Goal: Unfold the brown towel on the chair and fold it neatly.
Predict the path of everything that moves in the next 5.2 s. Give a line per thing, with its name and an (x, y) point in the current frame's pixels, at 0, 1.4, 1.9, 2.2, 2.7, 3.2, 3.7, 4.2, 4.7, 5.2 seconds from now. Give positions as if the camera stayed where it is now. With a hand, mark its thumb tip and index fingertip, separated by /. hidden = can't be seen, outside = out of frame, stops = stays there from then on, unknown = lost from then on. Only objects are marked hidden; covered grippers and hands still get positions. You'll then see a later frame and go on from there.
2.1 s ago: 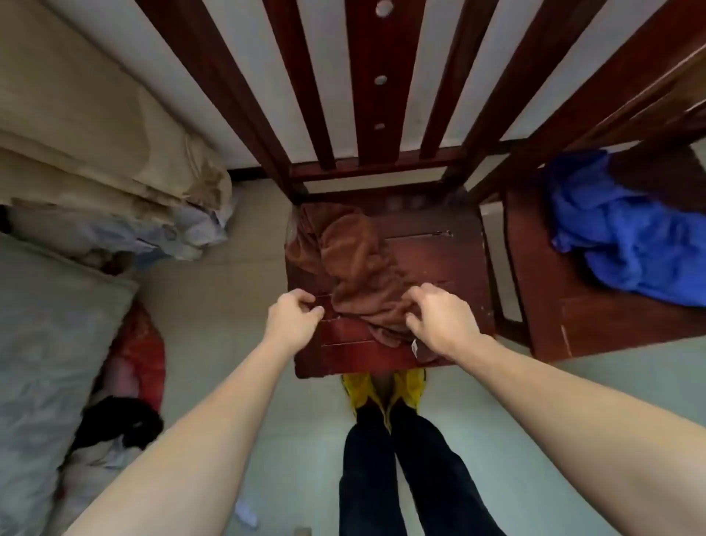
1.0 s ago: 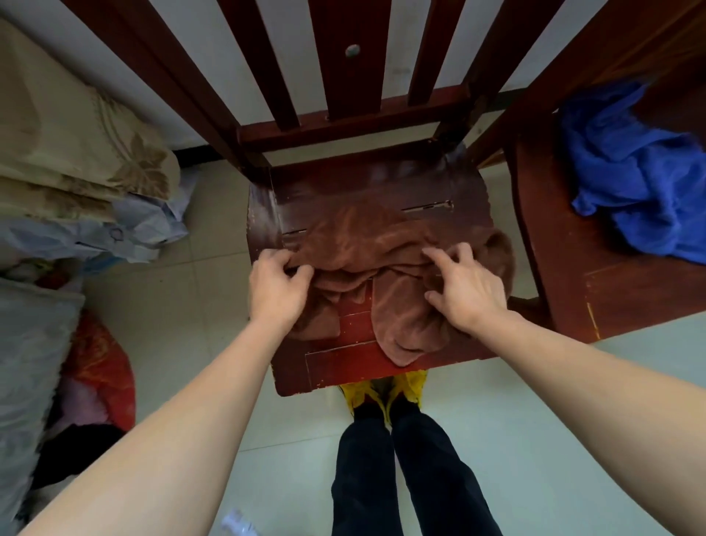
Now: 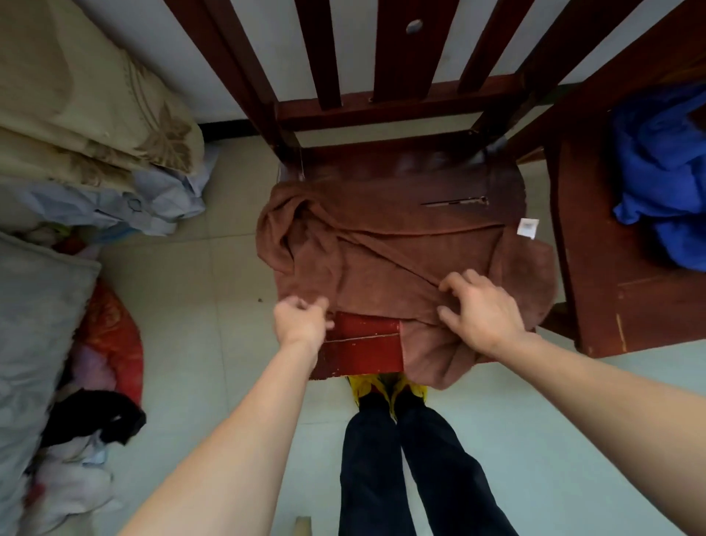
brown towel: (399, 265) (400, 280) (395, 277) (410, 275) (413, 257) (424, 253) (404, 276) (406, 254) (403, 258) (414, 268)
left hand: (323, 297)/(312, 306) (332, 278)/(322, 278) (335, 266)/(335, 257) (325, 257)/(313, 270) (278, 205)/(268, 201) (357, 298)/(349, 301) (321, 205)/(294, 226) (296, 155)/(290, 158) (329, 327)/(310, 335) (305, 286)/(289, 294)
right hand: (439, 309)/(443, 289) (438, 252)/(449, 257) (388, 224)/(389, 213) (447, 215)/(451, 208) (504, 174)/(500, 179) (499, 262)/(532, 248) (479, 180)/(499, 173) (500, 122)/(506, 124) (494, 314)/(513, 316) (529, 259)/(539, 277)

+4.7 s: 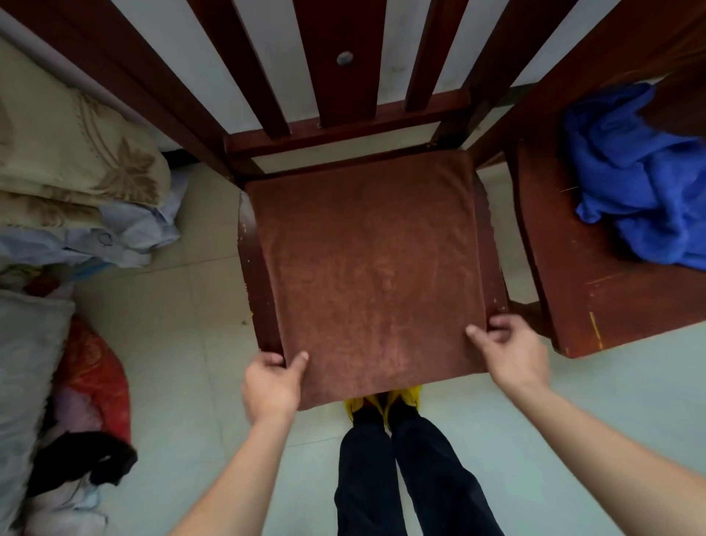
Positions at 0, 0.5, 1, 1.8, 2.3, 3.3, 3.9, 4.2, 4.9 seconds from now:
brown towel: (373, 276) (379, 289) (374, 281) (384, 287) (383, 295) (409, 500) outside (420, 505) (387, 335)
left hand: (305, 352)/(286, 362) (273, 316)/(255, 328) (321, 388)/(305, 397) (285, 292)/(268, 308) (295, 382)/(302, 395) outside outside outside (266, 290)/(262, 283)
right hand: (469, 324)/(488, 324) (494, 269)/(504, 288) (470, 350)/(484, 354) (466, 250)/(485, 242) (484, 353)/(482, 364) outside outside (601, 506)/(603, 520) (495, 253)/(501, 255)

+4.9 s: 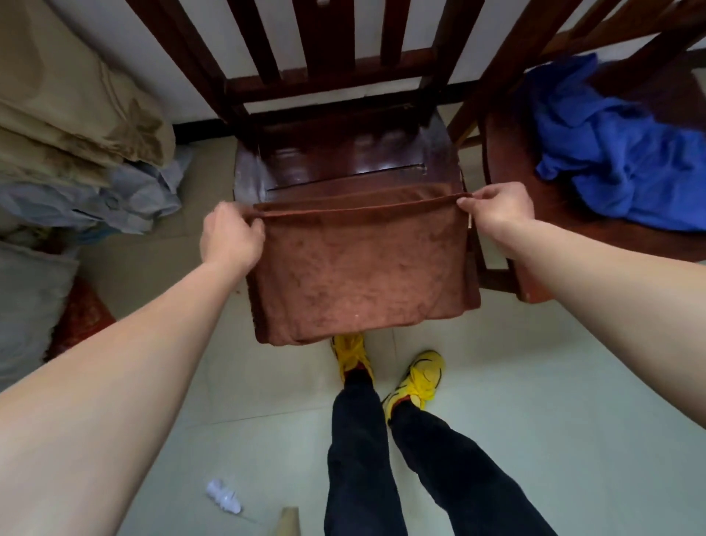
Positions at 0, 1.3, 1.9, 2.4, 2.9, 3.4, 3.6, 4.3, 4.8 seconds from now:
brown towel: (362, 265) (355, 232) (356, 227) (359, 239) (365, 250) (367, 274) (353, 275) (354, 272) (375, 316)
left hand: (255, 217)/(253, 215) (257, 153)/(252, 156) (302, 336)/(289, 342) (283, 349)/(278, 357) (303, 360)/(288, 366) (295, 379)/(294, 392) (297, 400)/(294, 410) (303, 389)/(302, 398) (285, 424)/(274, 434)
right hand: (458, 194)/(464, 197) (418, 123)/(429, 113) (452, 312)/(467, 309) (468, 313)/(471, 312) (466, 331)/(469, 330) (481, 342)/(489, 355) (492, 366)/(497, 373) (425, 345)/(433, 332) (496, 371)/(509, 374)

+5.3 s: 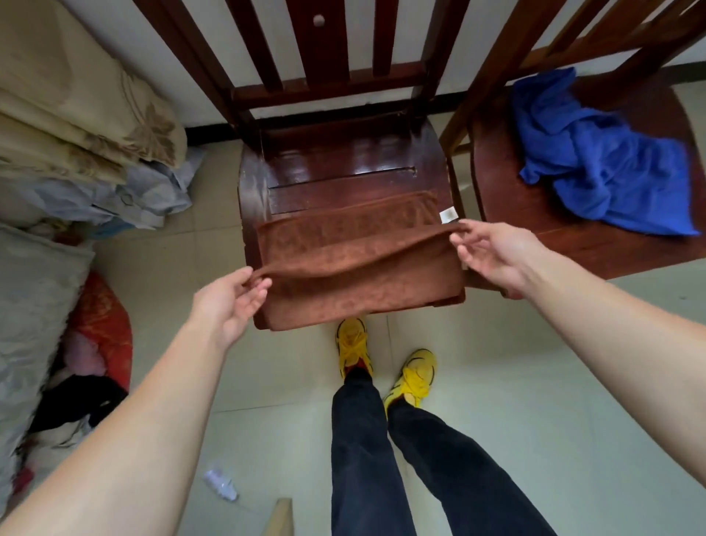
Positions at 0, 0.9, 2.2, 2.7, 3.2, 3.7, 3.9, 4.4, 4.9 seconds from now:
brown towel: (360, 263) (350, 251) (366, 248) (375, 241) (345, 244) (348, 251) (344, 246) (348, 248) (377, 221)
left hand: (249, 273)/(251, 273) (309, 259)/(304, 257) (349, 273)/(357, 216) (320, 230)/(315, 210) (238, 267)/(238, 258) (325, 242)/(317, 210) (313, 239)/(315, 217) (329, 249)/(333, 246) (355, 167)/(352, 189)
right hand: (464, 242)/(456, 226) (371, 223)/(369, 220) (420, 243)/(437, 246) (418, 212)/(435, 186) (299, 271)/(303, 239) (357, 192)/(357, 186) (367, 231)/(361, 231) (378, 250)/(400, 247) (407, 228)/(413, 204)

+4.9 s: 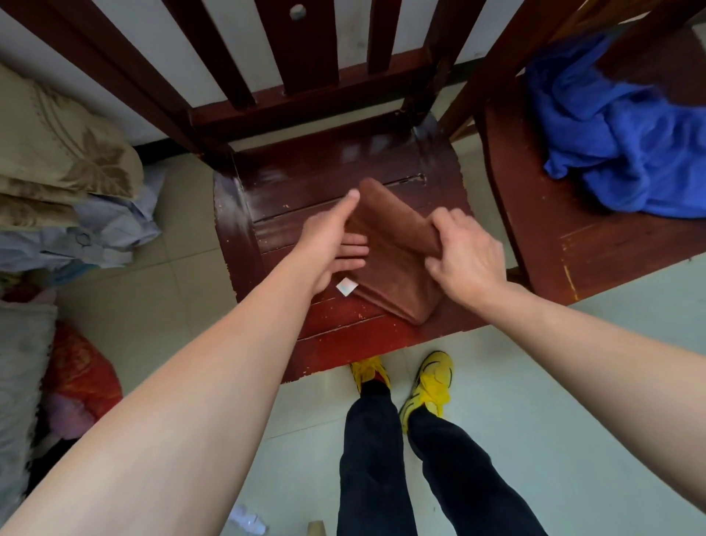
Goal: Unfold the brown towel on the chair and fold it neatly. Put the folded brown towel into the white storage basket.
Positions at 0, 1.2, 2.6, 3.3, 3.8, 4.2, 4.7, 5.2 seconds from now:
brown towel: (392, 252) (387, 279) outside hidden hidden hidden hidden outside
left hand: (359, 193)/(356, 215) (357, 285)/(360, 258) outside unknown
right hand: (429, 255)/(432, 226) (398, 312)/(408, 303) outside unknown

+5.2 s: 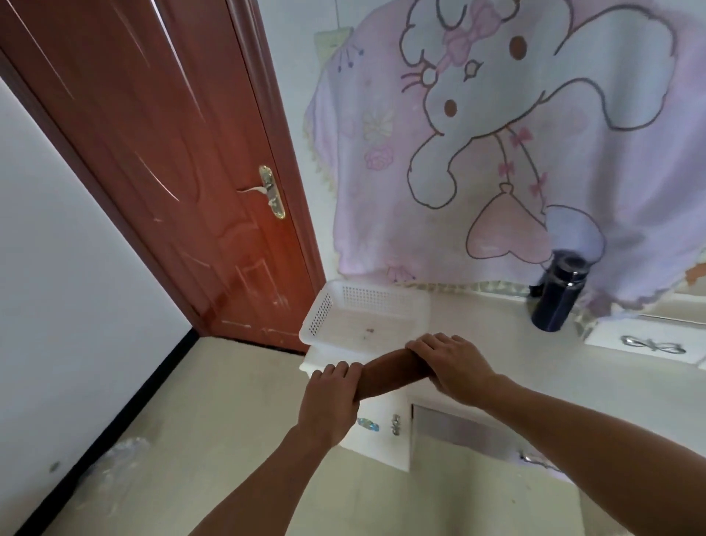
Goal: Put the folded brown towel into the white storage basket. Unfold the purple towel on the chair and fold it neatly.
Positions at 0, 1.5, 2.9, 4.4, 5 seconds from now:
brown towel: (390, 372) (339, 316) hidden hidden hidden
left hand: (355, 391)/(360, 369) (337, 332)/(334, 340) outside unknown
right hand: (432, 380)/(413, 354) (342, 297)/(337, 290) outside unknown

